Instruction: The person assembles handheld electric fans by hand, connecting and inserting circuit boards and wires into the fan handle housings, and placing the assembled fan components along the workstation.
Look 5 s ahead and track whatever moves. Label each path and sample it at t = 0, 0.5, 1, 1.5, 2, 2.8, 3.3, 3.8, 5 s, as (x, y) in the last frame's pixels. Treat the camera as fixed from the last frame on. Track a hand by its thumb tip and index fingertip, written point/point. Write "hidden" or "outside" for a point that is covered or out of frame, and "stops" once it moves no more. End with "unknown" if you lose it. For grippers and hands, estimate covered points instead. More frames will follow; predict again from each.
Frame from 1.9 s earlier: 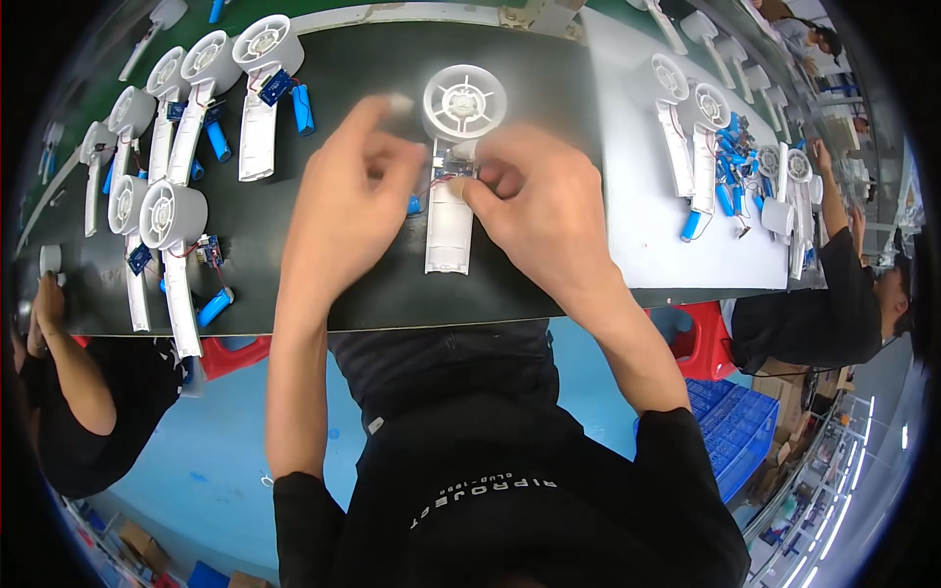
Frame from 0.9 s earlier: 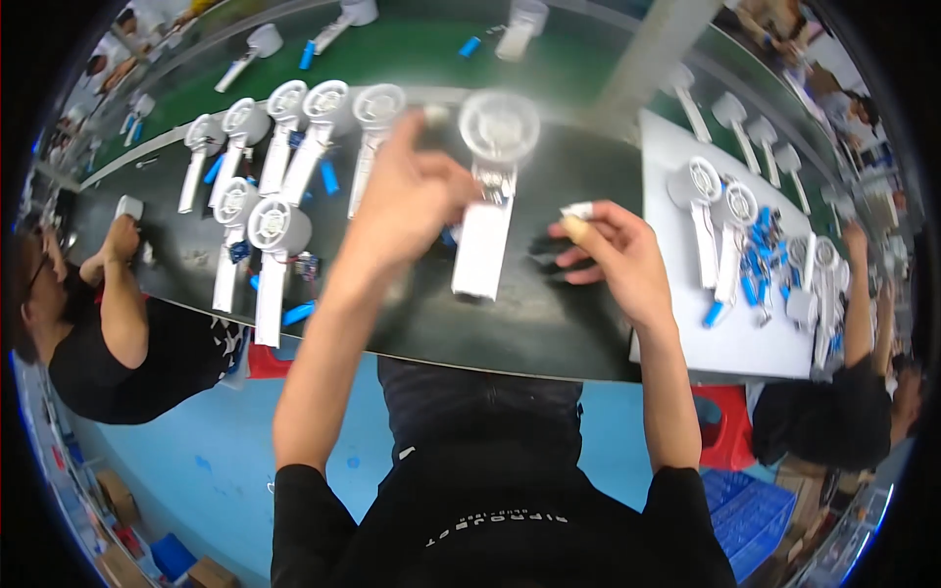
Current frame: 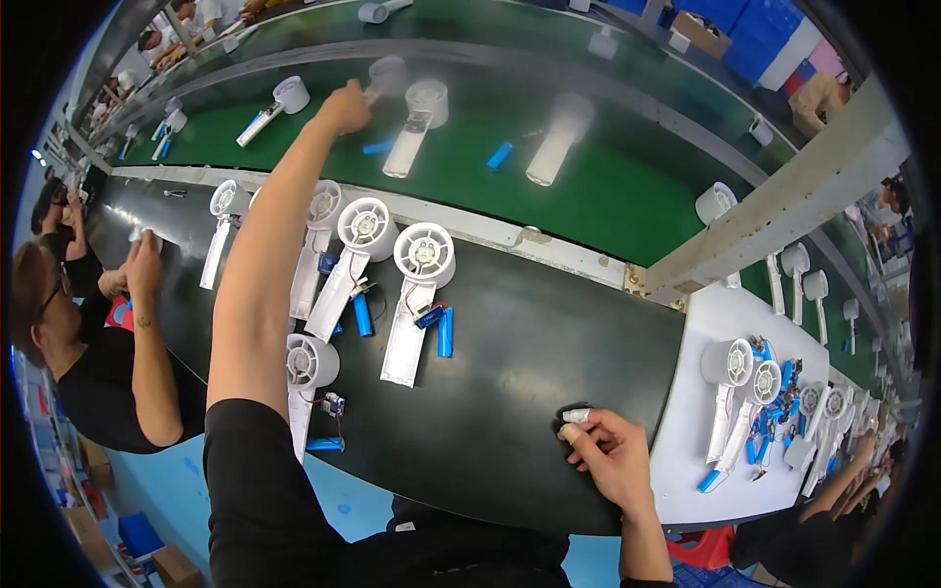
white handheld fan with circuit board and battery: (381, 82) (548, 215) (590, 427) (577, 433) (578, 441) (572, 435) (571, 438) (569, 432) (565, 431)
left hand: (369, 100)/(355, 84) (505, 284)/(477, 226) (525, 431)/(531, 408) (539, 440)/(543, 410) (547, 443)/(546, 397) (551, 461)/(540, 393) (550, 459)/(550, 394) (559, 427)/(538, 353) (555, 430)/(549, 358)
right hand: (566, 430)/(572, 427) (634, 390)/(635, 347) (589, 416)/(627, 341) (600, 409)/(624, 379) (565, 468)/(584, 448) (580, 449)/(591, 436) (581, 451)/(586, 448) (584, 453)/(596, 438) (580, 436)/(585, 425)

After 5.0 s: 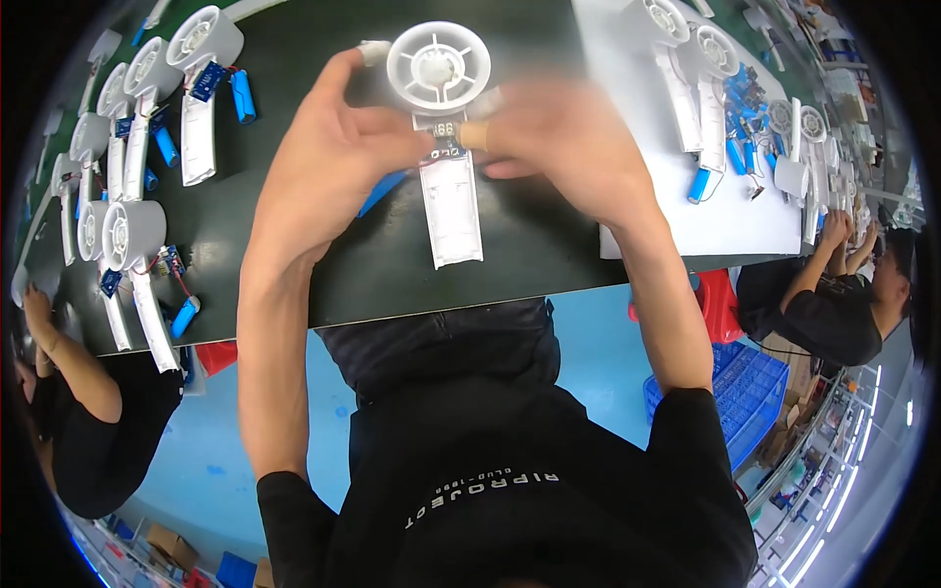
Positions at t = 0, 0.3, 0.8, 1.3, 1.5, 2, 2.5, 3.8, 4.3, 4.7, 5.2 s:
white handheld fan with circuit board and battery: (444, 135) (448, 137) (447, 138) (449, 140) (445, 141) (431, 149) (425, 154) (400, 162) (399, 153) (417, 155) (425, 161)
left hand: (428, 140)/(388, 65) (435, 135)/(367, 60) (434, 138)/(389, 61) (431, 140)/(389, 62) (434, 152)/(392, 64) (427, 140)/(398, 70) (430, 143)/(405, 63) (436, 155)/(369, 70) (431, 160)/(360, 71) (406, 154)/(374, 71) (407, 164)/(380, 87)
right hand: (468, 131)/(476, 123) (466, 134)/(478, 127) (472, 140)/(473, 127) (478, 143)/(485, 128) (478, 148)/(488, 120) (470, 147)/(482, 126) (467, 151)/(479, 141) (469, 160)/(462, 143) (465, 160)/(457, 148) (468, 161)/(461, 145) (476, 157)/(467, 146)

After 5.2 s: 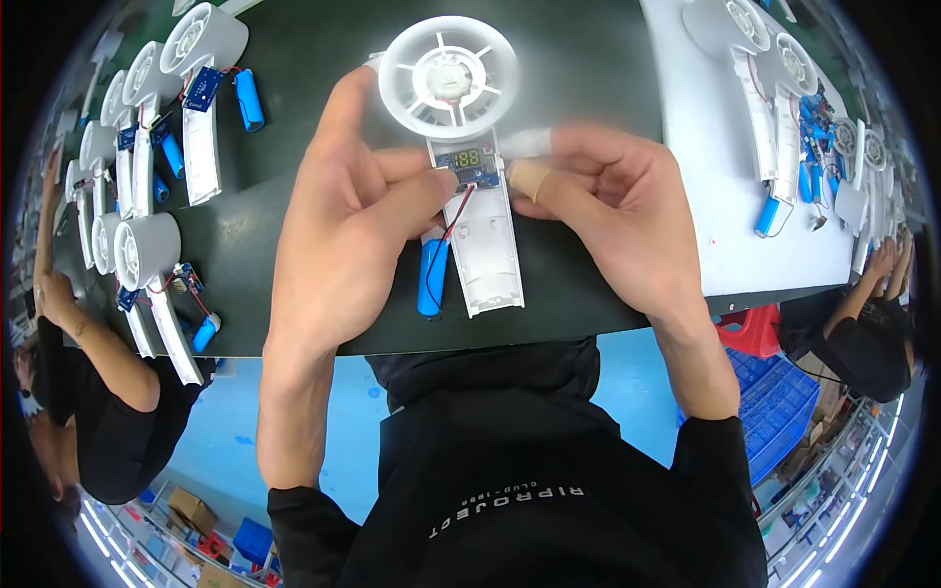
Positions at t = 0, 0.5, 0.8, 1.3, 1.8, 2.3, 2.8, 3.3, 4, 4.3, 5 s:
white handheld fan with circuit board and battery: (465, 162) (420, 113) hidden hidden hidden hidden hidden hidden hidden hidden hidden
white handheld fan with dangling board and battery: (201, 91) (201, 91) (201, 91) (201, 91) (201, 91) (220, 84) (203, 86) stops
white fan housing: hidden outside outside outside outside outside outside (154, 9) outside (763, 64) outside
white fan housing: hidden outside outside outside outside outside outside outside outside (782, 117) (625, 53)
white fan housing: hidden outside outside outside outside outside outside outside outside (840, 129) (716, 42)
white fan housing: hidden outside outside outside outside outside outside outside outside (874, 189) (776, 44)
left hand: (441, 179)/(407, 81) (347, 122)/(305, 33) unknown
right hand: (525, 173)/(513, 156) (531, 159)/(518, 138) (515, 190)/(504, 171) (536, 199)/(532, 187) (537, 196)/(535, 184) (526, 179)/(517, 140) outside outside (606, 75)/outside (818, 194)/(834, 166) (745, 84)/(771, 80)

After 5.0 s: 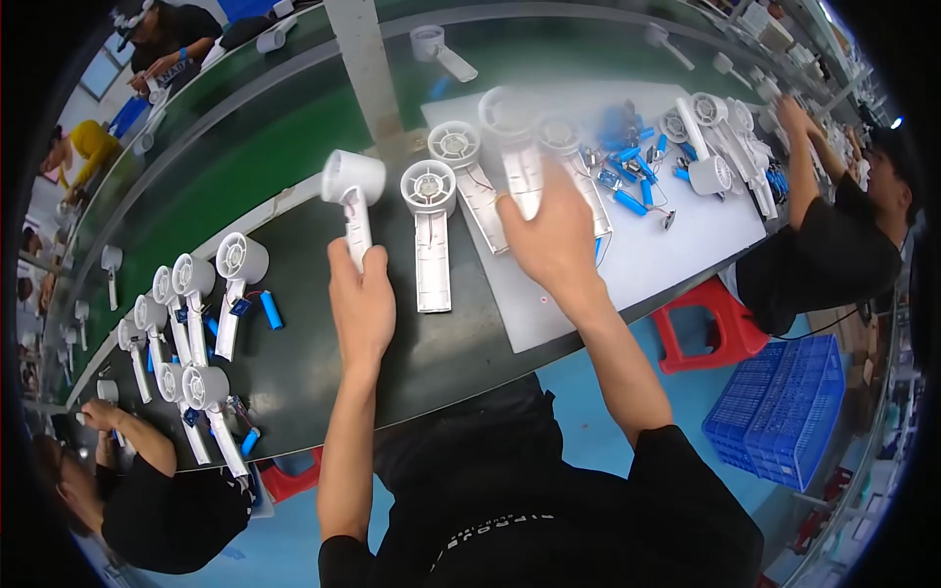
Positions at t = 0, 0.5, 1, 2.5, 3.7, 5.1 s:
white fan housing: (354, 203) (314, 292) (334, 305) stops
white fan housing: (515, 144) (489, 262) (486, 270) stops
circuit board with wired blue battery: hidden hidden hidden (413, 329) (363, 292) (378, 297)
left hand: (375, 249)/(362, 249) (344, 337)/(310, 320) (355, 356)/(308, 327) (320, 339)/(315, 325) (334, 307)/(326, 297) (345, 303)/(330, 294)
right hand: (506, 191)/(534, 166) (509, 312)/(537, 275) (612, 183)/(623, 167) (423, 343)/(409, 316) (354, 309)/(361, 283) (368, 297)/(363, 261)

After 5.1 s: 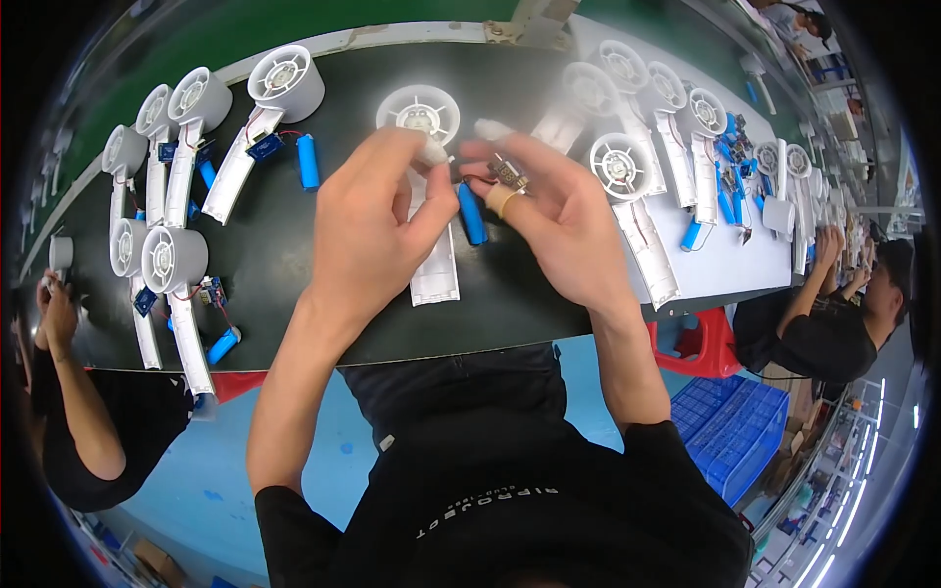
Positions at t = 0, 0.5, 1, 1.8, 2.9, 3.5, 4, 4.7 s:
white fan housing: (425, 184) (424, 184) (436, 184) (439, 187) (436, 193) outside outside outside
white fan housing: (570, 113) (570, 113) (570, 113) (570, 113) (570, 113) (570, 113) (570, 113) (542, 125)
circuit board with wired blue battery: (491, 188) (472, 211) (478, 195) (468, 177) (469, 194) outside outside outside
left hand: (441, 180)/(429, 161) (436, 182)/(422, 170) (450, 182)/(435, 162) (448, 176)/(434, 169) (414, 179)/(429, 83) outside outside (467, 168)/(452, 193)
right hand: (485, 183)/(482, 136) (484, 185)/(488, 166) (470, 189)/(478, 163) (472, 186)/(474, 167) (472, 194)/(475, 177) outside (471, 58)/(510, 80) (786, 149)/(788, 152)

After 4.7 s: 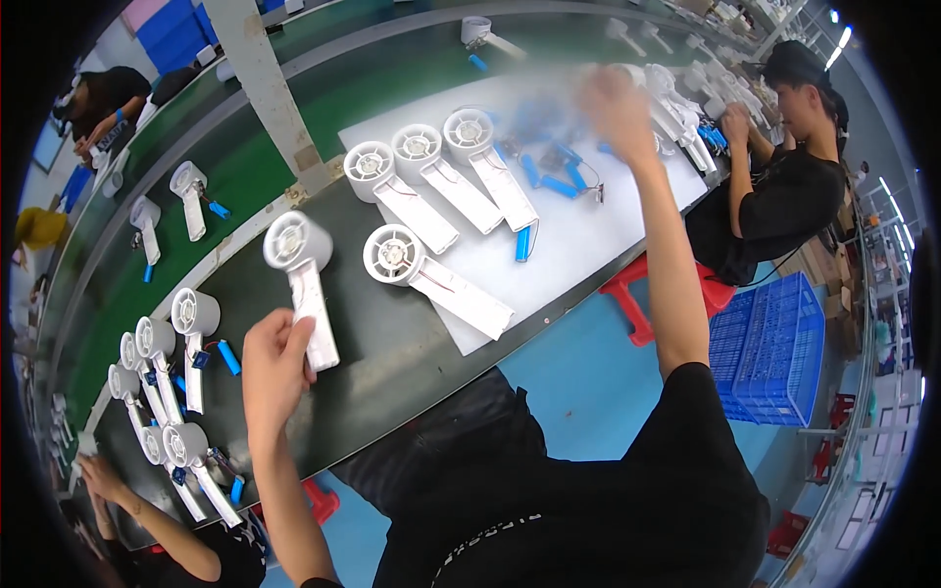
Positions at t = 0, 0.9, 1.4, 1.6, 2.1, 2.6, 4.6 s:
white fan housing: (304, 279) (289, 341) (293, 337) (298, 336) (292, 339) (293, 340) (296, 348)
circuit board with wired blue battery: hidden (354, 344) (334, 312) (342, 319) (324, 312) (337, 320) (318, 320)
left hand: (308, 319)/(312, 338) (309, 351)/(296, 340) (306, 338)/(293, 325) (307, 337)/(298, 331) (306, 337)/(290, 332) (307, 338)/(293, 334) (303, 332)/(286, 330)
right hand: (574, 83)/(585, 82) (344, 327)/(335, 316) (305, 326)/(319, 313) (311, 319)/(321, 312) (323, 319)/(319, 294) (311, 321)/(321, 326) (315, 330)/(309, 309)

